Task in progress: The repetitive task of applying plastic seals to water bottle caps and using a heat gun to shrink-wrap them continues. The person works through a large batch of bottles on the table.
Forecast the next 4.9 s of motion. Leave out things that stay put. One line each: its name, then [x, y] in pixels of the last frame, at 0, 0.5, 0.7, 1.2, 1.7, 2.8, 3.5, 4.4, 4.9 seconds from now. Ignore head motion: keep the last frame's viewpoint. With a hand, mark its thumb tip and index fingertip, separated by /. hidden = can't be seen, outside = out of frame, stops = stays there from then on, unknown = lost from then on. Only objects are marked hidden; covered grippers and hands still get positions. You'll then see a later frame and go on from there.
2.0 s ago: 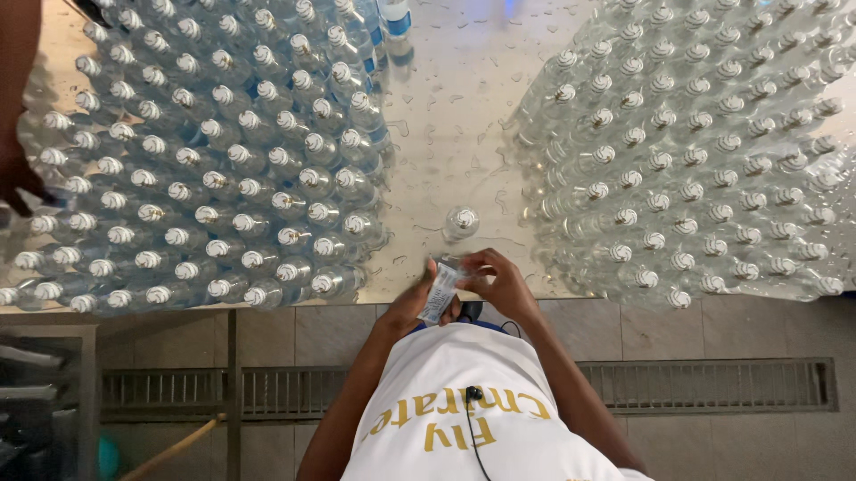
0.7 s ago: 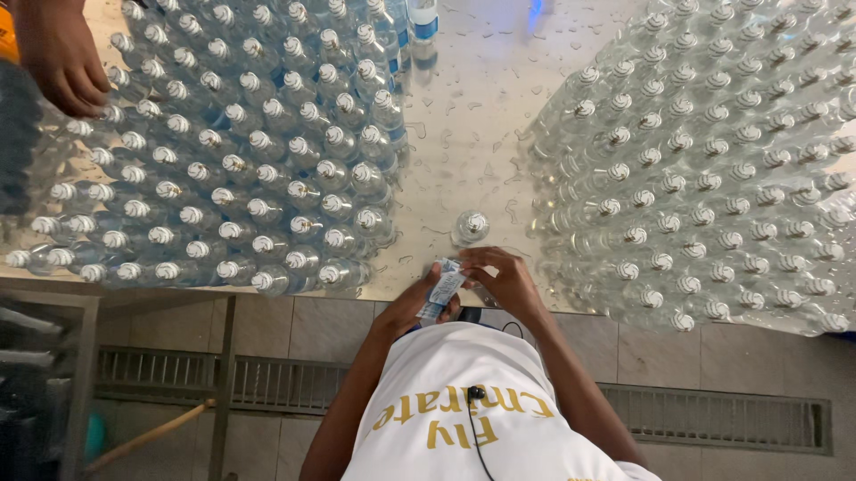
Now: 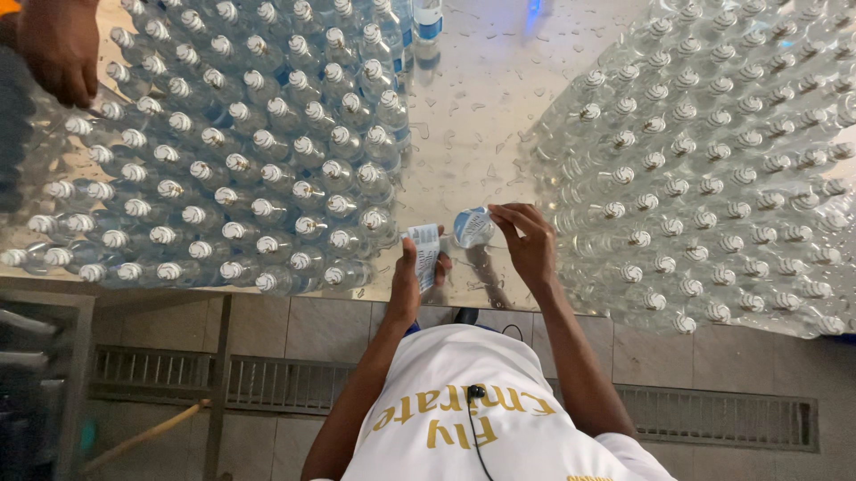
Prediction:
stack of plastic label sleeves: [424, 257] [452, 244] [456, 240] [444, 235] [425, 264] [407, 283] [429, 289] [448, 295] [443, 295]
white-capped water bottle: [473, 230] [473, 230] [473, 230] [478, 228] [475, 230] [399, 203] stops
white-capped water bottle: hidden hidden hidden hidden hidden hidden [562, 203] [476, 229] [476, 229]
left hand: [403, 238]/[444, 232] [438, 226]/[476, 254] [445, 220]/[475, 251] [432, 212]/[465, 235] [408, 242]/[440, 244] [389, 263]/[424, 263] [416, 265]/[450, 272] [447, 264]/[471, 301] [436, 258]/[467, 298]
right hand: [493, 214]/[490, 208] [496, 222]/[494, 217] [496, 230]/[494, 220] [476, 242]/[483, 194] [468, 250]/[474, 208] [409, 228]/[422, 191] [532, 202]/[566, 217] [460, 288]/[468, 267] [469, 268]/[467, 261]

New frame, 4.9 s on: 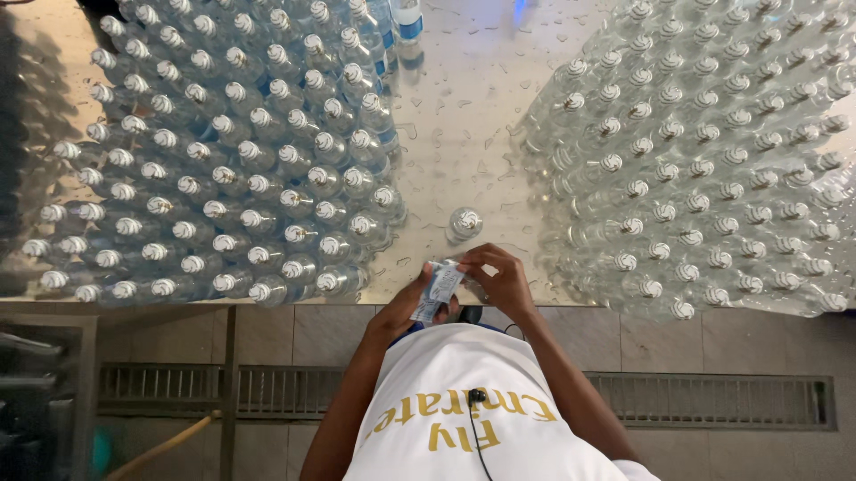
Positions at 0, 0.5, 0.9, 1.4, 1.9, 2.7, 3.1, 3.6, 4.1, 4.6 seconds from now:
stack of plastic label sleeves: [436, 294] [414, 264] [441, 248] [434, 239] [409, 274] [380, 308] [375, 322] [422, 306] [417, 308] [422, 303]
white-capped water bottle: [463, 226] [463, 226] [463, 226] [469, 225] [466, 229] [413, 251] [371, 272] stops
clear plastic bottle: hidden hidden hidden hidden hidden hidden hidden [609, 265] [564, 247] [539, 236]
blue and white label sleeve: [447, 281] [463, 225] [468, 224] [466, 226] [461, 236] hidden hidden hidden hidden hidden
left hand: [426, 258]/[460, 296] [390, 241]/[436, 235] [428, 224]/[469, 244] [420, 213]/[453, 216] [391, 251]/[423, 250] [362, 285]/[395, 282] [359, 298]/[394, 298] [413, 280]/[447, 289] [407, 281]/[439, 289] [413, 276]/[445, 283]
right hand: [460, 265]/[458, 259] [478, 213]/[476, 207] [486, 226]/[486, 221] [462, 247]/[469, 186] [454, 249]/[466, 202] [406, 271]/[417, 233] [384, 290]/[394, 248] [559, 262]/[608, 281] [529, 247]/[562, 256] [509, 238]/[543, 232]

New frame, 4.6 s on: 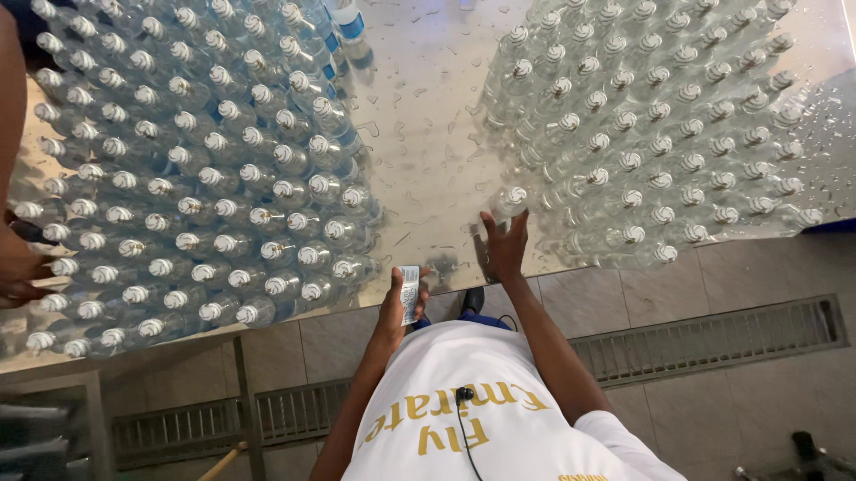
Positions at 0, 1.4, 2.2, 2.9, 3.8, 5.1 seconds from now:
stack of plastic label sleeves: [408, 293] [416, 369] [406, 371] [407, 437] [466, 333] [437, 312]
clear plastic bottle: [508, 204] [457, 249] [444, 320] [368, 171] [67, 442] [67, 442]
left hand: [393, 268]/[428, 269] [387, 363]/[415, 336] [377, 367]/[406, 343] [377, 436]/[404, 403] [452, 310]/[485, 314] [420, 289]/[454, 291]
right hand: [480, 212]/[513, 200] [444, 257]/[445, 237] [442, 315]/[432, 322] [354, 170]/[360, 164] [542, 338]/[535, 324] [536, 247]/[560, 249]

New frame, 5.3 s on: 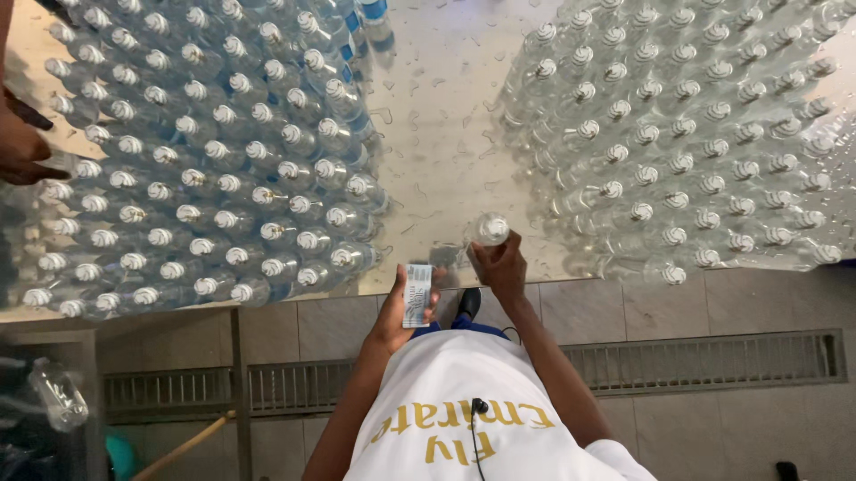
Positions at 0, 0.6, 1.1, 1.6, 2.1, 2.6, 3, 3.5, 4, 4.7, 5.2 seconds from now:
stack of plastic label sleeves: [417, 294] [422, 300] [426, 294] [407, 262] [438, 240] [426, 229] [405, 270] [402, 288] [401, 299] [410, 284] [431, 281]
white-capped water bottle: [490, 234] [461, 218] [461, 218] [461, 218] [461, 218] [463, 217] [462, 217] [463, 217] [412, 227] [376, 236] [376, 236]
white-capped water bottle: hidden hidden hidden hidden hidden hidden hidden hidden hidden [592, 195] [537, 203]
blue and white label sleeve: hidden hidden [437, 287] [457, 218] [465, 218] [462, 219] [460, 225] [460, 225] hidden hidden hidden
left hand: [397, 266]/[443, 272] [413, 267]/[454, 303] [415, 257]/[452, 293] [375, 246]/[426, 228] [416, 219]/[462, 235] [407, 202]/[449, 210] [379, 250]/[420, 243] [375, 267]/[415, 259] [376, 277]/[416, 271] [390, 261]/[428, 259] [410, 253]/[453, 256]
right hand: [469, 243]/[504, 233] [434, 293]/[441, 271] [449, 274]/[447, 264] [469, 204]/[463, 197] [482, 216]/[480, 211] [464, 237]/[463, 175] [455, 241]/[459, 188] [452, 245]/[467, 191] [417, 245]/[418, 201] [552, 214]/[594, 213] [505, 213]/[543, 213]

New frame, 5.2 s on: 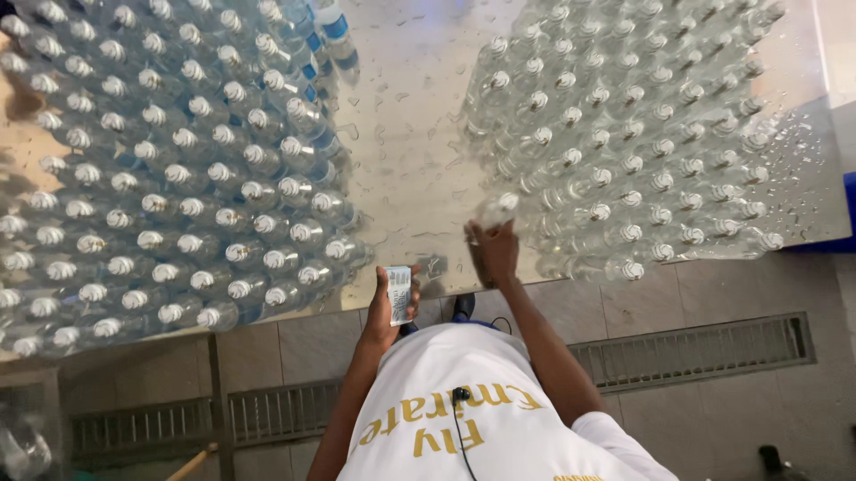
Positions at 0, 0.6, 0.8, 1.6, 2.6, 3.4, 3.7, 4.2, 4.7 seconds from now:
stack of plastic label sleeves: [399, 294] [427, 296] [424, 297] [392, 283] [412, 252] [393, 276] [384, 298] [384, 299] [373, 317]
white-capped water bottle: [498, 211] [438, 236] [438, 236] [438, 236] [438, 236] [435, 237] [435, 239] [432, 238] [359, 184]
blue and white label sleeve: hidden hidden hidden [428, 253] [436, 234] [434, 242] [434, 243] [433, 244] [367, 192]
left hand: [375, 268]/[420, 267] [412, 263]/[455, 291] [426, 259]/[449, 279] [361, 264]/[413, 266] [389, 226]/[435, 259] [366, 259]/[408, 251] [355, 282]/[395, 270] [355, 284]/[396, 272] [343, 302]/[386, 287]
right hand: [467, 223]/[505, 220] [438, 290]/[435, 268] [433, 289]/[433, 262] [438, 246]/[432, 235] [442, 249]/[441, 204] [428, 256]/[443, 201] [426, 260]/[439, 209] [421, 260]/[434, 214] [360, 213]/[374, 175]

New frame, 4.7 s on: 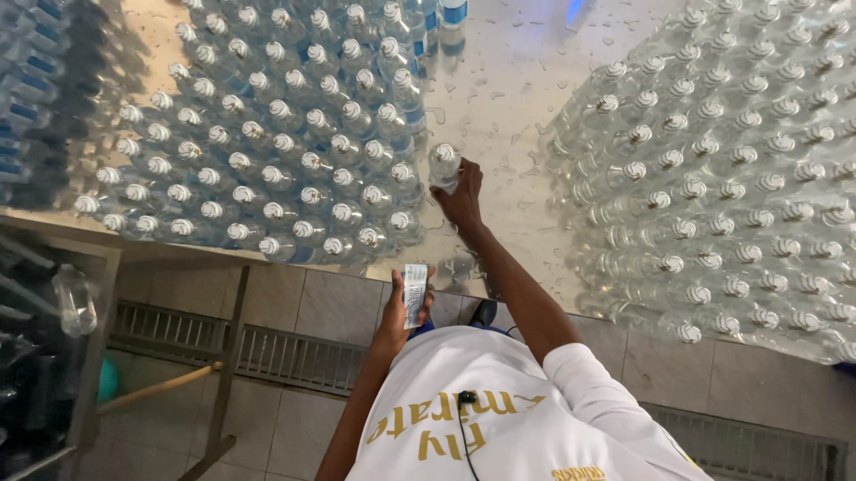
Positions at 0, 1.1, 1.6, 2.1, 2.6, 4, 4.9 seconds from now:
stack of plastic label sleeves: [413, 294] [429, 290] [457, 274] [473, 295] [458, 290] [471, 238] [425, 288]
white-capped water bottle: [444, 164] [418, 148] stops
white-capped water bottle: hidden [606, 178] [509, 226] [507, 228] [507, 228] [510, 226] [502, 231]
blue and white label sleeve: hidden hidden hidden hidden [474, 275] [506, 227] [495, 237]
left hand: [392, 271]/[433, 270] [412, 266]/[450, 272] [439, 243]/[483, 258] [469, 264]/[500, 293] [445, 255]/[481, 286] [457, 204]/[497, 211] [404, 262]/[443, 262]
right hand: [432, 193]/[456, 161] [562, 186]/[608, 193] [486, 238]/[522, 226] [485, 279]/[490, 262] [493, 263]/[490, 255] [502, 248]/[524, 193] [485, 253]/[517, 206]

